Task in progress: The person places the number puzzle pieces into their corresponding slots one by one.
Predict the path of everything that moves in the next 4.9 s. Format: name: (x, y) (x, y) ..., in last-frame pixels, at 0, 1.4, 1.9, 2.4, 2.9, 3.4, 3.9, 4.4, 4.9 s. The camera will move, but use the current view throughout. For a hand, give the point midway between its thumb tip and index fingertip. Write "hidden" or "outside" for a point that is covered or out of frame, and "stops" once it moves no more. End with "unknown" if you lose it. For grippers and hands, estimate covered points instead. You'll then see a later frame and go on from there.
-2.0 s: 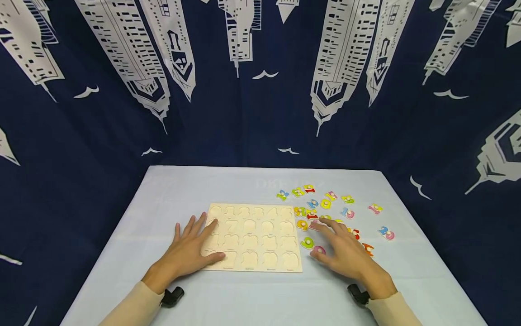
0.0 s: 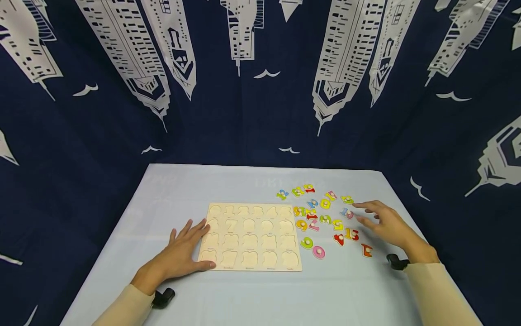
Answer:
pink number 0 piece: (319, 252) (318, 253) (308, 240) (255, 221) (216, 214) stops
right hand: (360, 213) (322, 253) (313, 240) (259, 220) (222, 212) (218, 211) (217, 211) (216, 213) (223, 213)

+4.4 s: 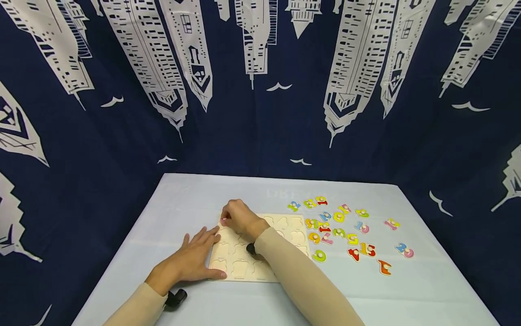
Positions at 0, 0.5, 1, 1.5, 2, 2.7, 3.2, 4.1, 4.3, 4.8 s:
left hand: (229, 256) (230, 250) (230, 244) (229, 246) (228, 256) stops
right hand: (227, 221) (233, 221) (259, 222) (292, 231) (322, 222) (332, 215) (332, 219) (366, 225) (377, 229) (388, 263)

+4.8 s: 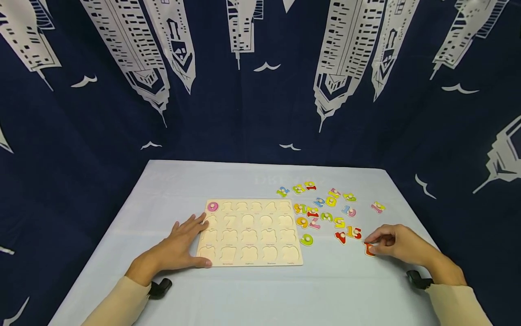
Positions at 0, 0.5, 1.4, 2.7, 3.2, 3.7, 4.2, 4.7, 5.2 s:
orange number 1 piece: (370, 248) (360, 241) (279, 210) (226, 208) stops
right hand: (374, 247) (369, 244) (283, 212) (232, 208) (233, 208) (269, 200) (316, 196) (324, 201) (323, 201)

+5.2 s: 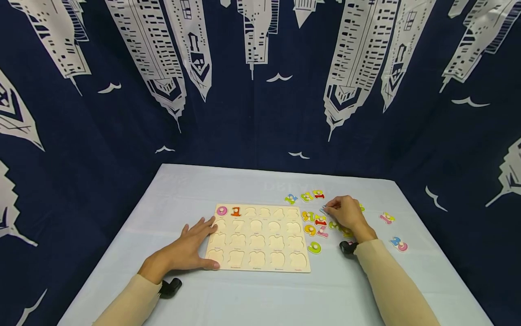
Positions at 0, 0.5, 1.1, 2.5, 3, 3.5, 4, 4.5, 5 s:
blue number 2 piece: (325, 210) (292, 201) (252, 211) stops
right hand: (331, 209) (296, 202) (258, 210) (284, 213) (309, 218) (328, 224) (338, 232) (346, 232) (337, 225)

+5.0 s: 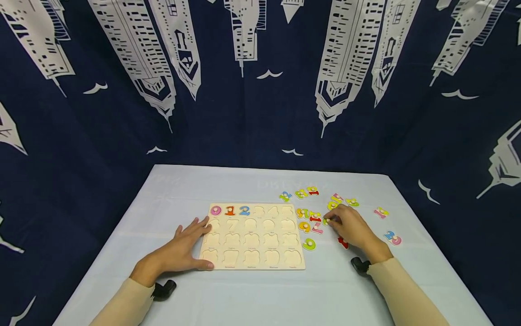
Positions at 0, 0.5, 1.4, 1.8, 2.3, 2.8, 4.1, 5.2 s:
green number 3 piece: (327, 220) (322, 210) (259, 211) stops
red number 4 piece: (343, 242) (343, 242) (343, 242) (343, 242) (343, 242) (343, 242) (343, 243) (319, 229)
right hand: (331, 222) (325, 212) (263, 210) (263, 211) (263, 211) (268, 214) (346, 244) (328, 232)

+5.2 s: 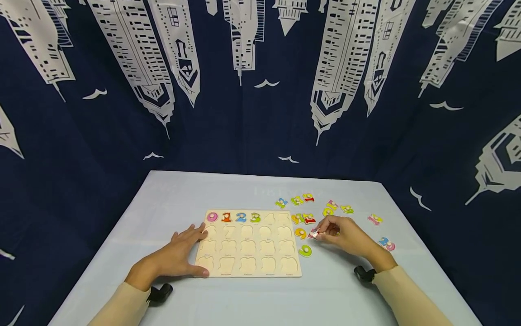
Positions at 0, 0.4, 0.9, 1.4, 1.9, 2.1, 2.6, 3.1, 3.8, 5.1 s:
red number 4 piece: (315, 234) (292, 220) (272, 219) stops
yellow number 5 piece: (337, 234) (337, 234) (337, 234) (337, 234) (337, 234) (337, 234) (337, 234) (337, 234) (334, 235) (291, 219)
right hand: (324, 237) (296, 225) (276, 217) (274, 219) (282, 218) (292, 217) (320, 221) (338, 230) (337, 235) (298, 219)

